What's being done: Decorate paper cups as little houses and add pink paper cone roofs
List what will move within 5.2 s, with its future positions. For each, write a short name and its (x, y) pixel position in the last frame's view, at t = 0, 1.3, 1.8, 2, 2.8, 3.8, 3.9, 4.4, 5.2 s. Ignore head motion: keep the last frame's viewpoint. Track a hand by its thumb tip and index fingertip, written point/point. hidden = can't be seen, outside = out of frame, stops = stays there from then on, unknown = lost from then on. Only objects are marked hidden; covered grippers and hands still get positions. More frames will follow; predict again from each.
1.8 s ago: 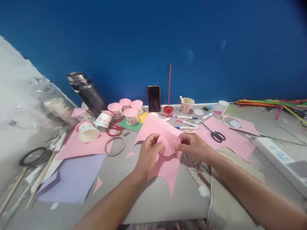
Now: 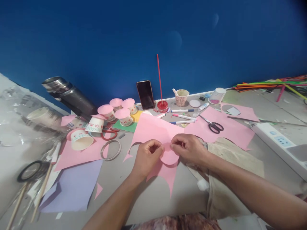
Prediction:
left hand: (164, 147)/(162, 151) (162, 149)/(164, 141) (166, 148)/(167, 148) (167, 149)/(167, 151) (168, 151)/(166, 154) (166, 150)/(162, 140) (166, 150)/(162, 141) (166, 152)/(164, 143) (166, 147)/(161, 153)

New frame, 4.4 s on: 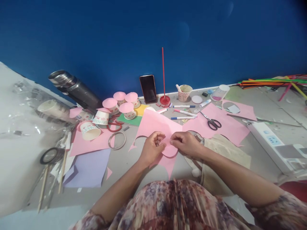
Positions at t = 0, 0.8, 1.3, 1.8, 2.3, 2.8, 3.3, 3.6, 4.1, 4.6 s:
left hand: (166, 145)/(165, 136) (167, 141)/(162, 145) (169, 141)/(164, 145) (168, 139)/(164, 136) (167, 141)/(162, 137) (167, 141)/(163, 142) (166, 141)/(163, 142) (167, 143)/(164, 145) (169, 142)/(163, 139) (165, 138)/(160, 140)
right hand: (172, 141)/(171, 144) (172, 139)/(173, 143) (172, 140)/(174, 143) (173, 137)/(174, 141) (173, 138)/(174, 141) (173, 140)/(173, 144) (172, 139)/(173, 143) (172, 141)/(173, 145) (173, 138)/(172, 140) (203, 105)/(200, 109)

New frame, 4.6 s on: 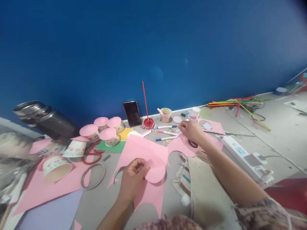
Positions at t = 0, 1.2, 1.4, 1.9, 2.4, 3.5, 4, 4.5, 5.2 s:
pink paper circle: (155, 171) (148, 168) (146, 171) (146, 170) (147, 173) (150, 173) (152, 176) (153, 165) (153, 168)
white glue tube: hidden (160, 155) (157, 160) (157, 161) (158, 162) (158, 160) (158, 161) (165, 148) (170, 141)
left hand: (149, 166)/(145, 169) (144, 165)/(141, 166) (144, 166)/(139, 169) (145, 167)/(147, 157) (147, 170)/(153, 163) (153, 173)/(156, 165) (152, 173)/(156, 161) (155, 170)/(155, 167) (150, 165)/(150, 168)
right hand: (182, 127)/(181, 129) (156, 160)/(154, 156) (153, 162)/(151, 159) (153, 164)/(150, 161) (155, 164)/(151, 162) (154, 163)/(152, 161) (154, 164)/(153, 162) (161, 149)/(161, 149) (167, 144)/(167, 143)

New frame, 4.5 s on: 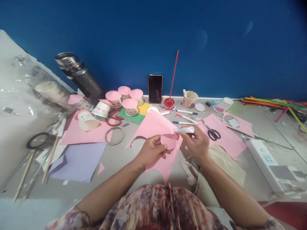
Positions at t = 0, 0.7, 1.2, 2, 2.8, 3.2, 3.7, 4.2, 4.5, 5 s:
pink paper circle: (168, 141) (168, 145) (168, 142) (168, 143) (169, 144) (171, 149) (171, 154) (169, 154) (170, 157) (170, 146)
white glue tube: (185, 130) (192, 125) (181, 135) (180, 135) (183, 131) (179, 137) (178, 141) (178, 143) (178, 146) (194, 135)
left hand: (171, 146)/(170, 144) (166, 141)/(164, 143) (167, 143)/(163, 142) (167, 140)/(163, 141) (166, 141)/(161, 146) (168, 146)/(171, 148) (170, 148)/(166, 151) (166, 148)/(164, 155) (163, 150)/(162, 158) (166, 142)/(160, 152)
right hand: (181, 130)/(180, 130) (188, 126)/(188, 126) (178, 136)/(176, 135) (176, 134)/(176, 141) (180, 131)/(179, 132) (176, 137)/(175, 136) (174, 142)/(173, 142) (173, 147)/(173, 146) (171, 149)/(171, 146) (188, 136)/(185, 135)

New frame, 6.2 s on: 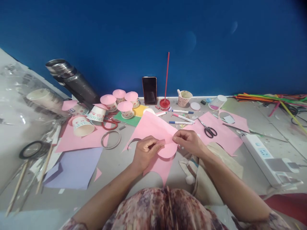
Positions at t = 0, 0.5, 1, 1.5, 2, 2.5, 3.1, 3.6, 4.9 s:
pink paper circle: (167, 148) (167, 151) (167, 154) (166, 151) (167, 152) (167, 153) (167, 154) (166, 151) (166, 151)
white glue tube: (193, 130) (193, 137) stops
right hand: (173, 138)/(175, 143) (172, 142)/(170, 146) (169, 146)/(171, 149) (171, 144)/(171, 146) (171, 144)/(170, 147) (171, 145)/(169, 148) (170, 145)/(167, 148) (171, 143)/(171, 147) (171, 142)/(170, 147)

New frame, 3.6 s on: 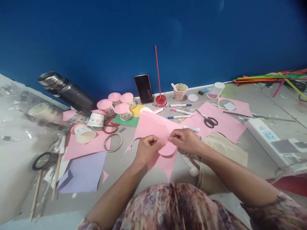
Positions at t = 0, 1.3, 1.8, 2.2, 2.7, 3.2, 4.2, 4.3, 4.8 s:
pink paper circle: (167, 147) (166, 146) (165, 146) (166, 145) (170, 135) (164, 138) (162, 143) (163, 142) (165, 140)
left hand: (166, 142)/(160, 145) (163, 142)/(160, 147) (159, 141)/(161, 147) (161, 140)/(162, 141) (159, 138)/(157, 143) (164, 142)/(162, 147) (168, 147)/(166, 148) (166, 146)/(166, 144) (157, 138)/(161, 139)
right hand: (170, 138)/(171, 142) (170, 138)/(170, 142) (168, 138)/(169, 142) (169, 138)/(170, 141) (182, 130)/(179, 133) (174, 126)/(169, 129) (166, 142)/(172, 145) (167, 141)/(172, 144) (168, 135)/(169, 140)

